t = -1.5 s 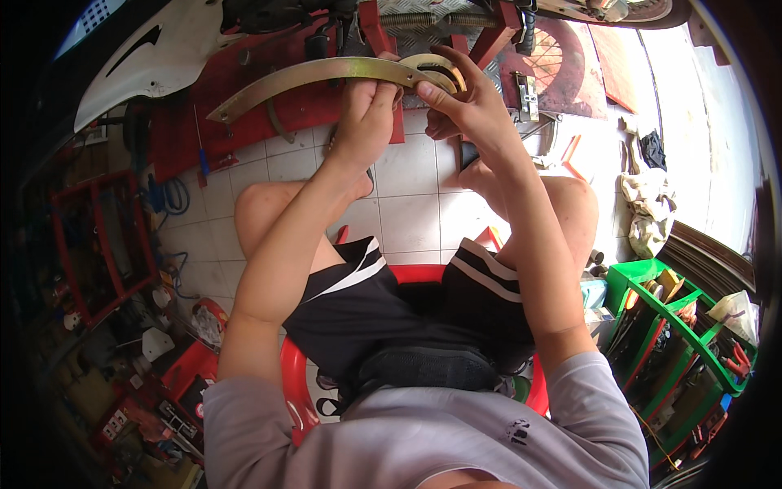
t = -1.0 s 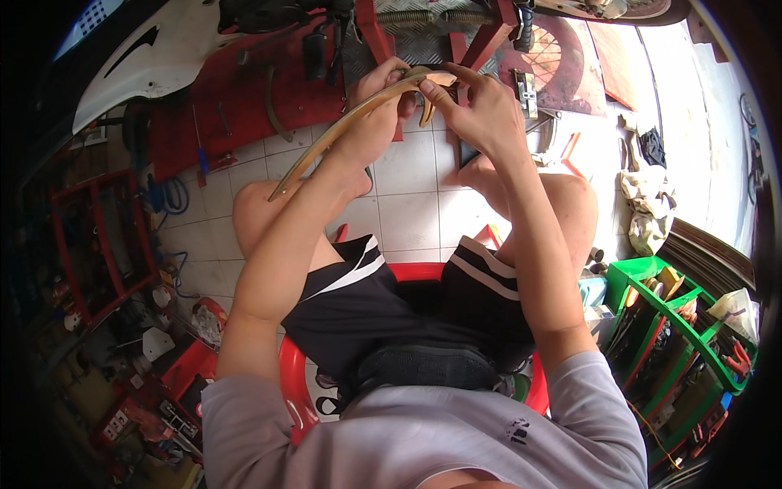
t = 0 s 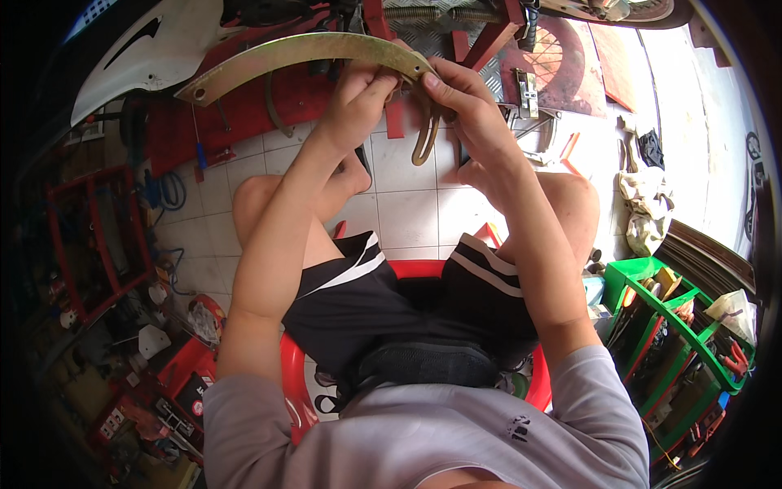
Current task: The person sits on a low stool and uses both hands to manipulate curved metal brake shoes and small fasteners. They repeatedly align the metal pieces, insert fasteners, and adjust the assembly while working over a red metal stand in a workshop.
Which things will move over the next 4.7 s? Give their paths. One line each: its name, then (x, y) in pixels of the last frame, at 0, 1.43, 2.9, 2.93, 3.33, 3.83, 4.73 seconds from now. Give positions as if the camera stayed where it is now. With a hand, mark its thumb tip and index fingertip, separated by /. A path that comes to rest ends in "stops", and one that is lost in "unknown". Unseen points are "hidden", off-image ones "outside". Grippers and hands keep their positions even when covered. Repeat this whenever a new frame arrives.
curved brass-coloured metal strip with slotted bracket: (348, 45) (429, 51) (355, 29) (356, 33) (360, 26) (370, 28) (395, 22)
left hand: (398, 65)/(420, 66) (414, 56)/(432, 60) (403, 59)/(416, 61) (402, 58)/(415, 60) (397, 59)/(413, 57) (409, 54)/(421, 54) (402, 61)/(414, 58)
right hand: (423, 72)/(410, 87) (443, 59)/(420, 77) (414, 72)/(414, 68) (414, 72)/(414, 70) (416, 69)/(406, 80) (429, 68)/(419, 80) (435, 71)/(422, 90)

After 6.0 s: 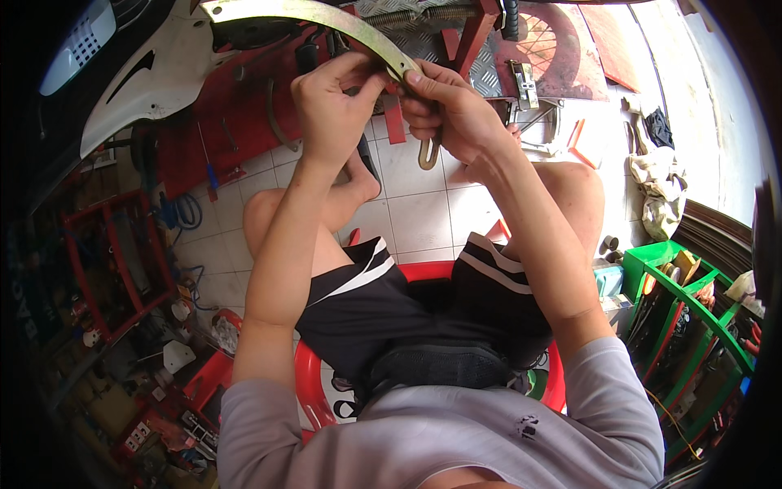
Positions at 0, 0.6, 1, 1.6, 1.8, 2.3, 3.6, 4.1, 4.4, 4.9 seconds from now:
curved brass-coloured metal strip with slotted bracket: (364, 33) (406, 38) (401, 36) (398, 36) (397, 37) (396, 38) (388, 42) (373, 39) (393, 38) (397, 35)
left hand: (385, 72)/(383, 61) (389, 68)/(383, 41) (388, 65)/(394, 54) (388, 68)/(394, 57) (387, 71)/(391, 56) (385, 79)/(391, 59) (393, 72)/(398, 60) (393, 68)/(394, 56) (392, 62)/(390, 64) (396, 64)/(396, 70)
right hand: (408, 72)/(405, 90) (425, 68)/(413, 91) (423, 68)/(411, 93) (421, 69)/(409, 92) (421, 70)/(406, 92) (421, 69)/(409, 94) (413, 73)/(406, 99) (406, 86)/(405, 88) stops

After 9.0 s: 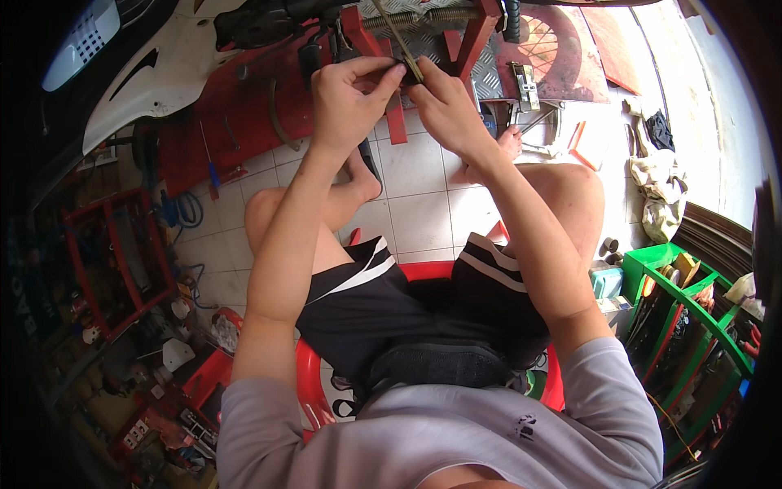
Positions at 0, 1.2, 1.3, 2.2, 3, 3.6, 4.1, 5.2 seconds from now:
curved brass-coloured metal strip with slotted bracket: (398, 39) (404, 39) (403, 39) (403, 39) (397, 47) (442, 30) (439, 25) (410, 49)
left hand: (400, 73)/(393, 60) (401, 71)/(395, 59) (401, 73)/(394, 59) (400, 70)/(393, 58) (396, 76)/(390, 64) (299, 90)/(290, 90) (302, 123)/(299, 117) (412, 77)/(412, 63)
right hand: (415, 85)/(416, 81) (413, 88)/(407, 85) (413, 88)/(408, 85) (409, 86)/(402, 83) (411, 89)/(413, 90) (446, 70)/(446, 74) (444, 75)/(445, 73) (429, 80)/(431, 69)

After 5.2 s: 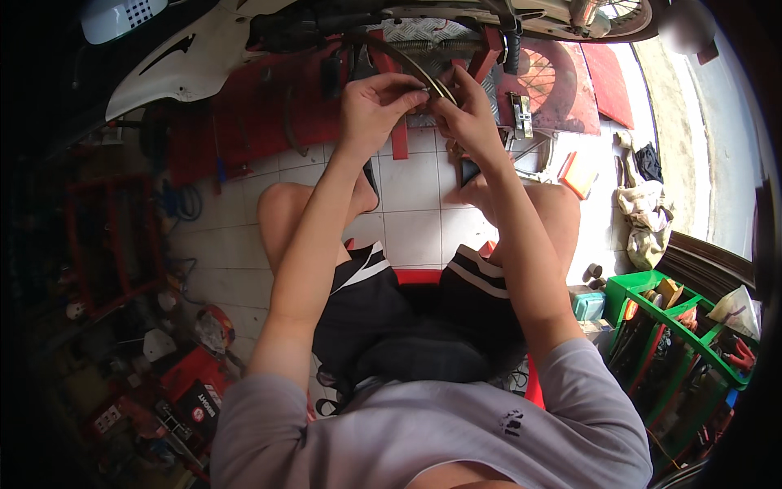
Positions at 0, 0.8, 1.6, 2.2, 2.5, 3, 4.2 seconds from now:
left hand: (421, 97)/(422, 86) (418, 86)/(421, 74) (418, 85)/(422, 80) (414, 83)/(423, 81) (419, 84)/(425, 77) (410, 81)/(415, 73) (403, 72)/(412, 67)
right hand: (435, 102)/(438, 93) (433, 92)/(441, 85) (431, 93)/(445, 85) (432, 95)/(444, 86) (434, 94)/(446, 86) (438, 94)/(448, 83) (442, 93)/(453, 84)

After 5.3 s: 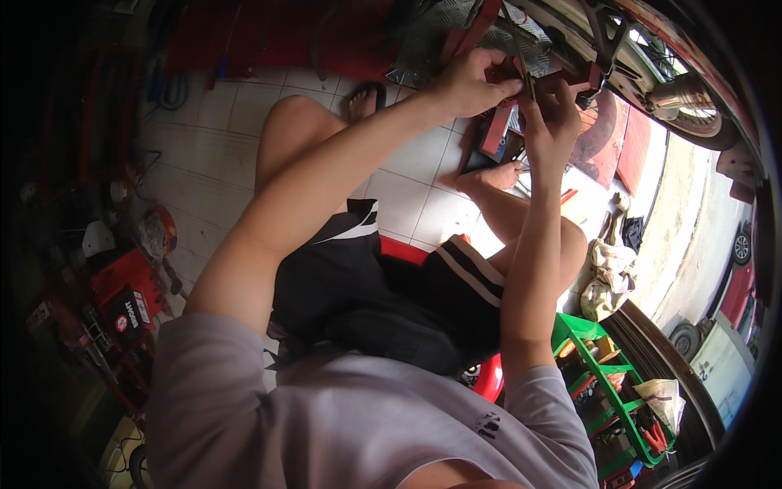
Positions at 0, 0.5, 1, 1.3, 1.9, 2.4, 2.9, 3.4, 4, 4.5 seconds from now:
curved brass-coloured metal strip with slotted bracket: (522, 64) (527, 58) (525, 79) (522, 77) (546, 84) (548, 84) (560, 101) (564, 117) (535, 129) (477, 139)
left hand: (518, 86)/(522, 82) (522, 85)/(518, 79) (498, 102)/(487, 101) (510, 131)/(495, 124) (477, 113)/(467, 98) (505, 127)/(485, 117) (503, 100)/(491, 93) (497, 74)/(488, 87) (493, 71)/(491, 85) (481, 89)/(493, 98)
right hand: (525, 96)/(533, 87) (529, 92)/(531, 88) (535, 92)/(523, 87) (529, 90)/(519, 84) (543, 96)/(529, 81) (540, 96)/(535, 74) (556, 99)/(563, 92) (558, 108)/(560, 99) (511, 101)/(507, 84) (493, 127)/(488, 97)

